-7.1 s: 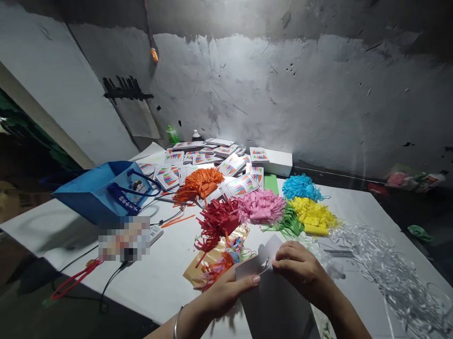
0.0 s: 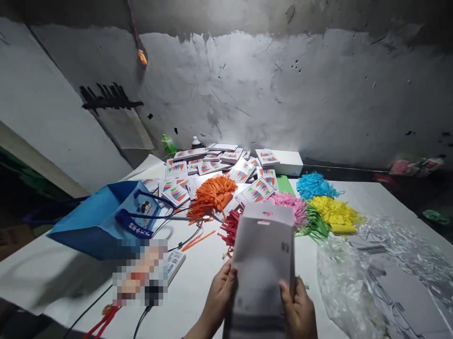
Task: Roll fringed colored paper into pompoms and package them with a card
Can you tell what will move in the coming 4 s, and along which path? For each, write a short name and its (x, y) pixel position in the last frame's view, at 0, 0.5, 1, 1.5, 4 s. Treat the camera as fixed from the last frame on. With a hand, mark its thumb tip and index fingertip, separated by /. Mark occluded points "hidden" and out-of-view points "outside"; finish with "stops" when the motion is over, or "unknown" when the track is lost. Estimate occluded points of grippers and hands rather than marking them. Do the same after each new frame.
white printed card package: (262, 273) (280, 290) (273, 289) (278, 295) (283, 309)
left hand: (237, 263)/(244, 254) (254, 270)/(259, 259) (247, 268)/(240, 272) (252, 266)/(241, 273) (261, 280)/(271, 277)
right hand: (281, 285)/(279, 281) (303, 278)/(296, 275) (298, 280)/(305, 274) (309, 278)/(309, 282) unknown

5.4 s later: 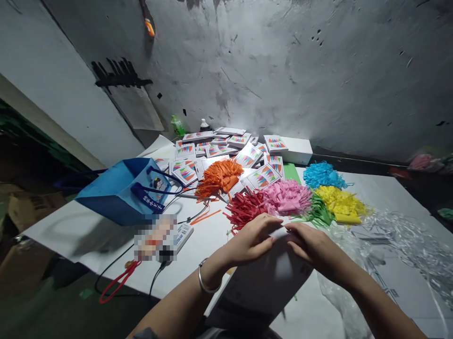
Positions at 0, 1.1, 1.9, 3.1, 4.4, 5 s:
white printed card package: (265, 281) (266, 284) (260, 275) (214, 257) stops
tan backing sheet: (271, 226) (271, 226) (271, 226) (261, 252) (287, 259) (294, 264)
left hand: (275, 240)/(285, 225) (279, 241)/(294, 223) (258, 233)/(262, 232) (248, 255)/(253, 243) (276, 243)/(283, 252) (281, 261)/(287, 253)
right hand: (291, 241)/(282, 231) (294, 245)/(283, 231) (282, 249)/(278, 258) (265, 233)/(265, 231) (294, 252)/(288, 241) (293, 256)/(290, 256)

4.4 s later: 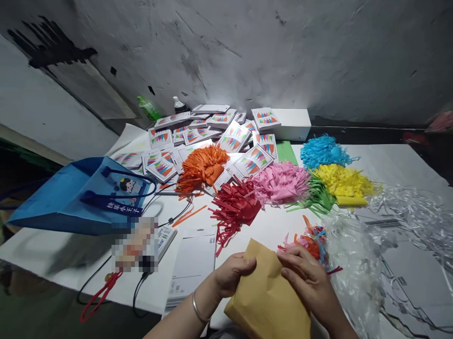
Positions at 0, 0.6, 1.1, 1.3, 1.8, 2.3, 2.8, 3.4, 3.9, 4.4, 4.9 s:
white printed card package: (193, 270) (193, 270) (193, 270) (193, 270) (193, 270) (193, 270) (193, 270) (195, 289) (172, 314) (187, 317) (187, 320)
tan backing sheet: (269, 297) (275, 309) (272, 309) (270, 310) (268, 314) (269, 311) (267, 282) (268, 264) stops
left hand: (258, 263)/(271, 266) (264, 289)/(275, 269) (261, 286)/(272, 273) (261, 288)/(272, 273) (262, 293)/(273, 283) (262, 287)/(272, 275) (267, 243)/(266, 233) (189, 231)/(189, 230) (176, 269)/(183, 268) (192, 269)/(199, 265) (192, 268)/(199, 266)
right hand: (283, 269)/(275, 257) (281, 277)/(278, 276) (286, 283)/(283, 272) (286, 282)/(278, 275) (285, 284)/(281, 289) (289, 287)/(280, 283) (306, 278)/(304, 278) (230, 272)/(235, 273) (191, 270)/(196, 273) (212, 270)/(210, 276) (211, 261)/(238, 228)

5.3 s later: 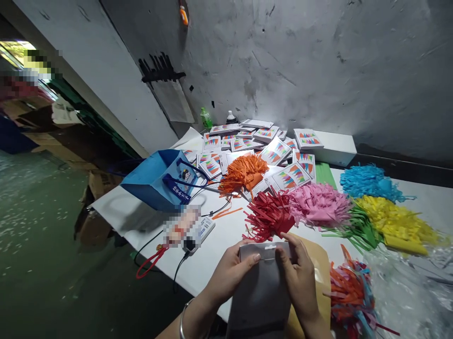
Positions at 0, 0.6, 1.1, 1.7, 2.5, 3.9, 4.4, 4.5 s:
white printed card package: (260, 294) (243, 244) (263, 249) (273, 252) (277, 258) (273, 290) (301, 328) (304, 330)
multicolored tassel bundle: (352, 294) (352, 294) (352, 294) (355, 285) hidden (325, 304) hidden hidden
left hand: (261, 254)/(261, 255) (206, 227)/(209, 218) (218, 227)/(221, 224) (286, 276)/(295, 252) (281, 273)/(289, 249) (249, 254)/(247, 253) (259, 324)/(272, 307) (258, 326)/(274, 309)
right hand: (280, 250)/(282, 236) (297, 290)/(298, 276) (301, 300)/(295, 294) (339, 272)/(346, 263) unknown

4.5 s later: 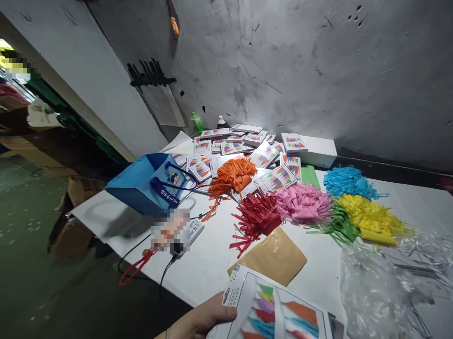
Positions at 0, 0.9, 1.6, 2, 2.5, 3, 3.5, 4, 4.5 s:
white printed card package: (276, 311) (302, 284) (305, 282) (308, 293) (294, 307) (294, 310) (298, 321) stops
multicolored tassel bundle: hidden hidden (320, 262) (317, 266) (303, 282) (301, 283) hidden hidden hidden
left hand: (238, 315)/(255, 301) (279, 310)/(277, 310) (293, 284)/(290, 265) (284, 277)/(278, 247) (268, 279)/(275, 261) (277, 273)/(276, 273) (285, 279)/(282, 282) (291, 295)/(286, 295) (293, 285)/(292, 282)

